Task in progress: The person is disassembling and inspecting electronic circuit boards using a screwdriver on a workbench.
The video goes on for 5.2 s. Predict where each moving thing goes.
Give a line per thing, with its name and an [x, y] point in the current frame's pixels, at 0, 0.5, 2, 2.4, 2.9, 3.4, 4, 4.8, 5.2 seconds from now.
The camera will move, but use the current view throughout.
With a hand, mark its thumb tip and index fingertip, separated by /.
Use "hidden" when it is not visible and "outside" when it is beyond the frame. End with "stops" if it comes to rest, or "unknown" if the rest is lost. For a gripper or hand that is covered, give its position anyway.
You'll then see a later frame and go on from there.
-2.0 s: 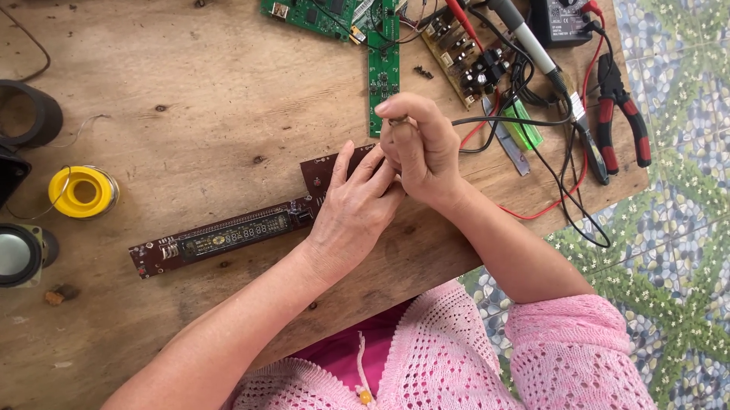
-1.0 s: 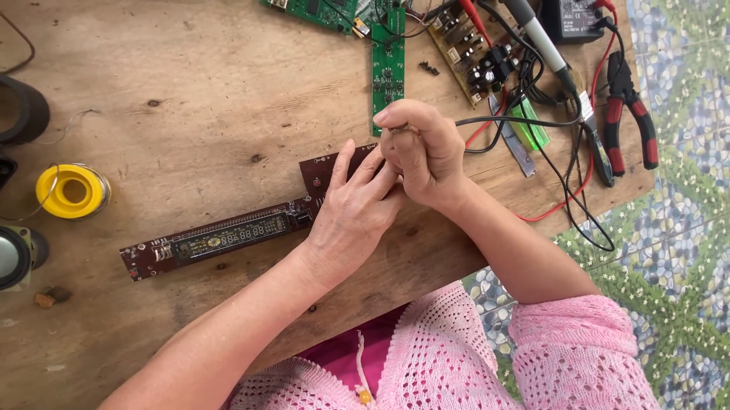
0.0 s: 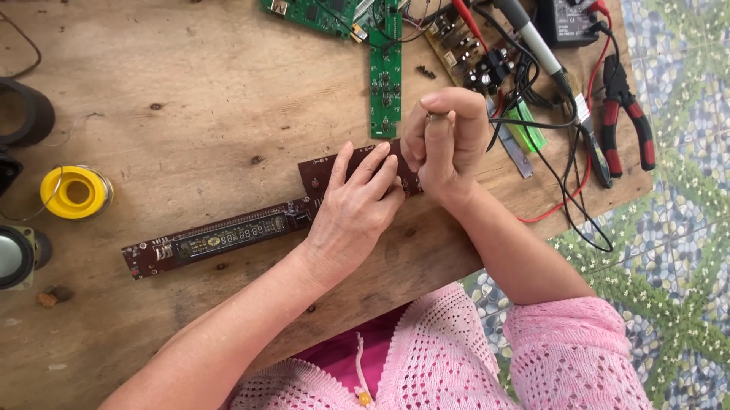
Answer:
thin screwdriver: [433, 123] [433, 109] [387, 117] [461, 121] [438, 125] [434, 117] [426, 121] [396, 120] [452, 127]
right hand: [442, 113]/[426, 102] [450, 107]/[431, 88] [380, 114]/[362, 101] [469, 114]/[456, 104] [447, 124]/[432, 109] [443, 113]/[425, 99] [434, 119]/[417, 104] [399, 111]/[379, 102] [466, 122]/[453, 110]

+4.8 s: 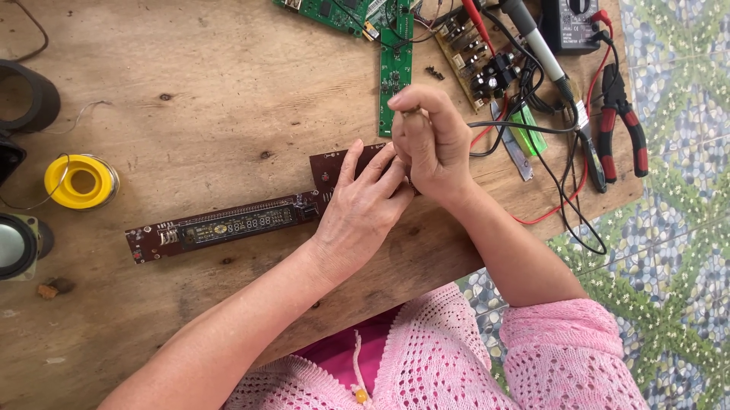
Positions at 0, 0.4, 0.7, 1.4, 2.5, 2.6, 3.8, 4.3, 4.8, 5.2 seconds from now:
thin screwdriver: [411, 120] [466, 128] [438, 134] [414, 137] [421, 155] [420, 155] [411, 134] [400, 123] [436, 108] [426, 106]
right hand: [414, 111]/[394, 101] [479, 124]/[468, 112] [444, 131]/[429, 116] [411, 134]/[392, 123] [417, 149]/[397, 146] [417, 153]/[398, 146] [412, 136]/[396, 120] [404, 121]/[385, 108] [438, 107]/[424, 99] [429, 101]/[412, 95]

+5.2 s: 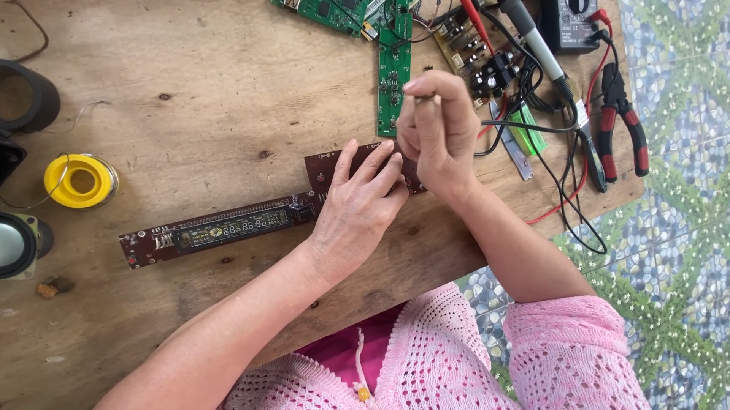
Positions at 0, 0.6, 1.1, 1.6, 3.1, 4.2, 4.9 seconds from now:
long dark red circuit board with display: [292, 206] [291, 204] [291, 206] [297, 204] [322, 193] stops
thin screwdriver: [423, 106] [411, 105] [479, 151] [478, 222] [462, 225] [454, 228] [461, 226]
left hand: [389, 186]/[396, 189] [394, 187]/[405, 179] [398, 191]/[405, 182] [399, 195]/[410, 182] [418, 193]/[432, 181] [413, 187]/[435, 179] [420, 188]/[432, 182]
right hand: [426, 101]/[409, 95] [412, 100]/[390, 84] [480, 145]/[490, 122] [496, 246]/[493, 227] [481, 251]/[461, 225] [462, 253]/[449, 222] [481, 249]/[461, 224]

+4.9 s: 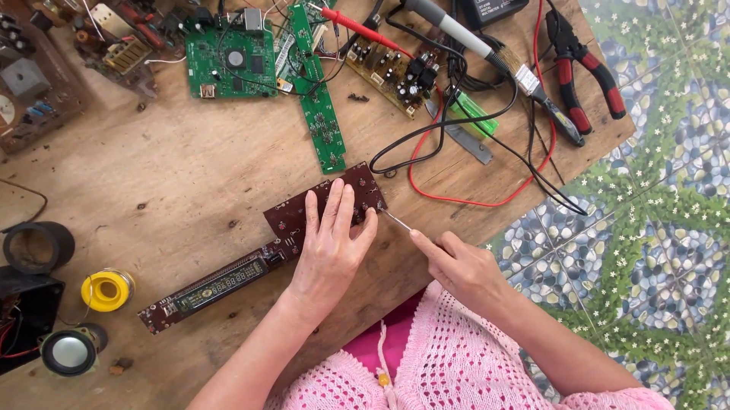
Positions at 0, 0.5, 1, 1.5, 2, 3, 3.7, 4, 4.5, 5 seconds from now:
long dark red circuit board with display: [274, 251] [273, 248] [276, 247] [276, 255] [273, 250] [287, 266] [288, 267] [288, 263] stops
thin screwdriver: [417, 236] [416, 234] [409, 236] [414, 241] [412, 237] [403, 239] [407, 236] stops
right hand: [442, 251]/[415, 235] [435, 252]/[411, 235] [422, 257]/[407, 234] [426, 259]/[407, 239] [432, 257]/[404, 234] [413, 260]/[396, 236] [420, 260]/[399, 236] [423, 259]/[400, 235] [419, 256]/[400, 232] [416, 253]/[396, 228]

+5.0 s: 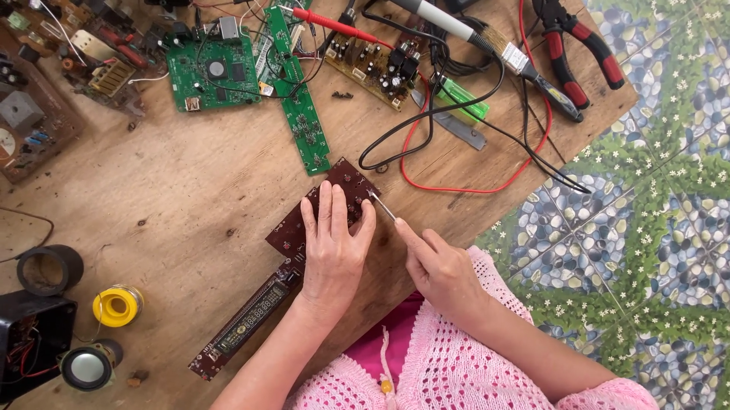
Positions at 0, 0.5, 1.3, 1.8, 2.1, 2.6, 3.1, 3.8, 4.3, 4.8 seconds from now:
long dark red circuit board with display: [289, 264] [282, 260] [286, 267] [287, 266] [285, 266] [281, 262] [282, 265] [278, 260] stops

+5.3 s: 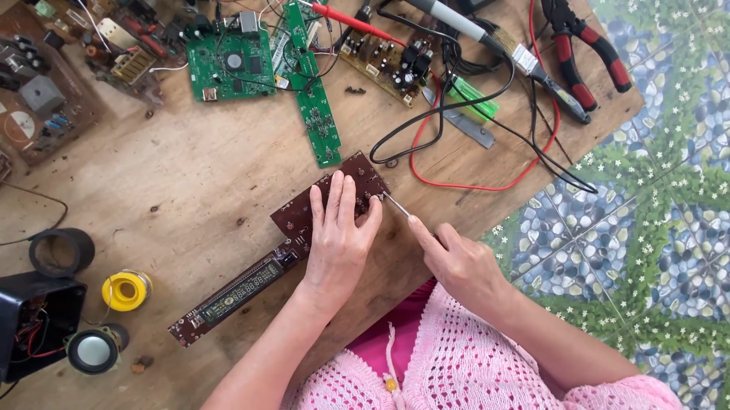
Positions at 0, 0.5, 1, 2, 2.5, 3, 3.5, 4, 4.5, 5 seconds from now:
long dark red circuit board with display: [286, 247] [287, 249] [289, 247] [280, 258] [277, 258] [275, 259] [269, 258] [255, 259] [248, 258] [246, 261]
thin screwdriver: [415, 221] [410, 214] [424, 211] [422, 218] [428, 228] [424, 206] [432, 221] [432, 211] [431, 228] [411, 266]
left hand: [368, 211]/[374, 200] [367, 212]/[373, 200] [365, 215]/[371, 201] [350, 236]/[320, 191] [327, 260]/[283, 207] [321, 253]/[283, 205] [311, 250]/[277, 209] [295, 248]/[251, 214] [286, 246]/[236, 213] [289, 249]/[239, 211]
right hand: [437, 241]/[408, 218] [431, 236]/[406, 215] [437, 231]/[415, 210] [438, 232]/[411, 218] [446, 237]/[420, 228] [437, 215]/[412, 204] [441, 227]/[413, 212] [445, 220]/[424, 204] [441, 238]/[423, 220] [420, 278]/[399, 263]

